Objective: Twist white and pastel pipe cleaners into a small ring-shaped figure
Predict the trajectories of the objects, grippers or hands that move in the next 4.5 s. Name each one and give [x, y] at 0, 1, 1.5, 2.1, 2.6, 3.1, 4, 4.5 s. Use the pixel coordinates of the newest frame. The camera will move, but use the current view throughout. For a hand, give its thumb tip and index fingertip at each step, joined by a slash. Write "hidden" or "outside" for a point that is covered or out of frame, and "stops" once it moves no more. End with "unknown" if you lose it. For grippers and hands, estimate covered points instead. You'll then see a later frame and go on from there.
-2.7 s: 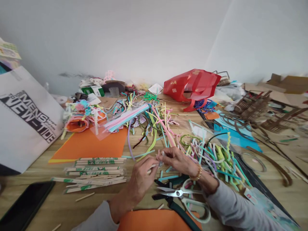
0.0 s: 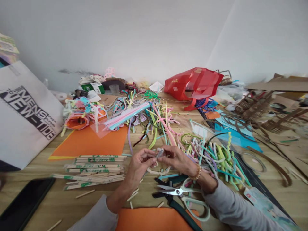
white pipe cleaner ring figure: [159, 164] [158, 165] [162, 173] [164, 168] [163, 166] [156, 166] [160, 168] [160, 164]
left hand: [158, 159]/[155, 156] [158, 158]/[157, 159] [160, 165]/[157, 165] [165, 170]/[159, 163] [162, 164]/[160, 160] [157, 156]/[156, 157] [160, 163]/[162, 163] [160, 159]/[159, 153]

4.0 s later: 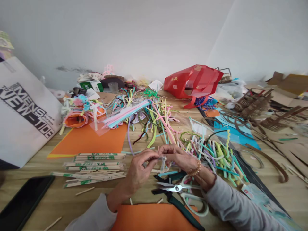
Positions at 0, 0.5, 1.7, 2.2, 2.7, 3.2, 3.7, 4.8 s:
white pipe cleaner ring figure: [159, 165] [159, 161] [150, 150] [144, 149] [150, 157] [153, 162] [153, 163] [163, 175]
short gray pipe cleaner piece: hidden hidden hidden hidden [164, 144] [162, 147] [164, 149] [163, 154]
left hand: [159, 160]/[161, 160] [159, 157]/[158, 151] [144, 144]/[144, 140] [141, 142]/[140, 142] [149, 146]/[151, 151] [154, 151]/[154, 162] [155, 153]/[156, 162] [159, 163]/[155, 160]
right hand: [158, 157]/[160, 159] [160, 153]/[159, 151] [148, 172]/[143, 168] [153, 167]/[151, 165] [162, 147]/[164, 146] [160, 149]/[161, 150] [158, 155]/[159, 152] [158, 160]/[158, 158]

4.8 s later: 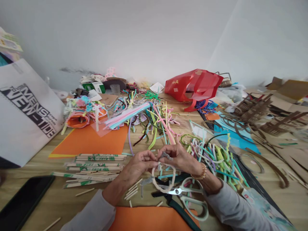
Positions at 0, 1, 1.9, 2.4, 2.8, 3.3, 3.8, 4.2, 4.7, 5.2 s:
white pipe cleaner ring figure: [164, 177] [163, 186] [156, 162] [155, 162] [156, 162] [159, 172] [155, 167] [158, 170] [162, 172] [161, 168]
short gray pipe cleaner piece: [164, 156] [160, 158] [145, 148] [145, 147] [146, 148] [150, 151] [150, 151] [151, 152] [154, 154] [156, 155]
left hand: [160, 165]/[156, 162] [163, 169]/[163, 168] [151, 152]/[147, 152] [150, 152]/[147, 152] [151, 153]/[148, 153] [156, 159]/[154, 156] [155, 157]/[155, 157] [158, 159]/[155, 159] [158, 160]/[157, 160] [157, 160]/[158, 160]
right hand: [159, 161]/[159, 160] [157, 162]/[158, 158] [161, 152]/[162, 153] [161, 153]/[161, 153] [161, 152]/[162, 153] [157, 162]/[153, 161] [158, 160]/[154, 161] [159, 159]/[156, 161] [159, 155]/[160, 156] [159, 153]/[161, 153]

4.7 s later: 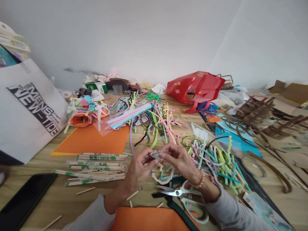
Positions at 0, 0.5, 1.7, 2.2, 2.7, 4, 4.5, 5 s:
short gray pipe cleaner piece: [155, 155] [157, 156] [157, 154] [160, 157] [165, 155] [165, 153] [166, 156] [168, 149]
right hand: [160, 155]/[162, 157] [161, 153]/[162, 153] [160, 158]/[155, 157] [159, 159]/[156, 160] [159, 156]/[159, 162] [160, 159]/[157, 158] [160, 158]/[159, 159] [162, 153]/[162, 156]

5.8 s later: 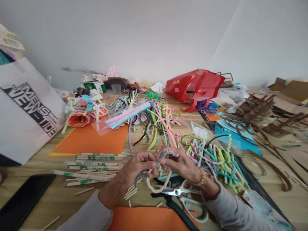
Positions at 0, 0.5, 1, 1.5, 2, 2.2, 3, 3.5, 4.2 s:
white pipe cleaner ring figure: [159, 178] [158, 177] [157, 175] [161, 176] [159, 171] [159, 170] [165, 170] [163, 168] [163, 164]
short gray pipe cleaner piece: [167, 153] [165, 155] [164, 154] [166, 156] [164, 157] [164, 158] [154, 150] [154, 148] [158, 156]
left hand: [160, 165]/[155, 167] [157, 163]/[156, 165] [158, 160]/[156, 162] [160, 162]/[157, 163] [156, 160]/[157, 158] [154, 159]/[157, 161] [158, 159]/[158, 156] [157, 156]/[157, 157] [154, 159]/[159, 158]
right hand: [161, 161]/[160, 165] [159, 159]/[162, 165] [156, 161]/[157, 160] [161, 159]/[160, 163] [157, 162]/[158, 158] stops

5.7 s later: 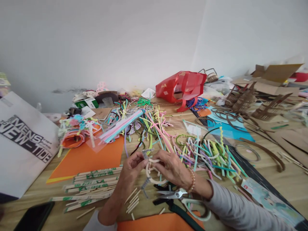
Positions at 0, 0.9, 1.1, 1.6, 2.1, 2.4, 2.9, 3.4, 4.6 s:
white pipe cleaner ring figure: [157, 172] [158, 170] [158, 171] [157, 171] [154, 171] [146, 166] [151, 171] [153, 172] [156, 180]
short gray pipe cleaner piece: [146, 154] [143, 161] [145, 161] [140, 170] [137, 174] [125, 169] [132, 171] [134, 173] [139, 179]
left hand: [150, 162]/[149, 161] [150, 164]/[149, 163] [151, 165]/[150, 165] [138, 151]/[152, 161] [148, 162]/[148, 168] [139, 158]/[139, 161] [145, 161]/[145, 165] [147, 163]/[146, 168] [152, 169]/[151, 172]
right hand: [154, 165]/[153, 164] [158, 160]/[158, 161] [159, 159]/[158, 161] [157, 159]/[155, 163] [155, 156]/[156, 163] [156, 163]/[156, 165] [157, 168]/[157, 169] [155, 157]/[155, 155] [156, 155]/[156, 155]

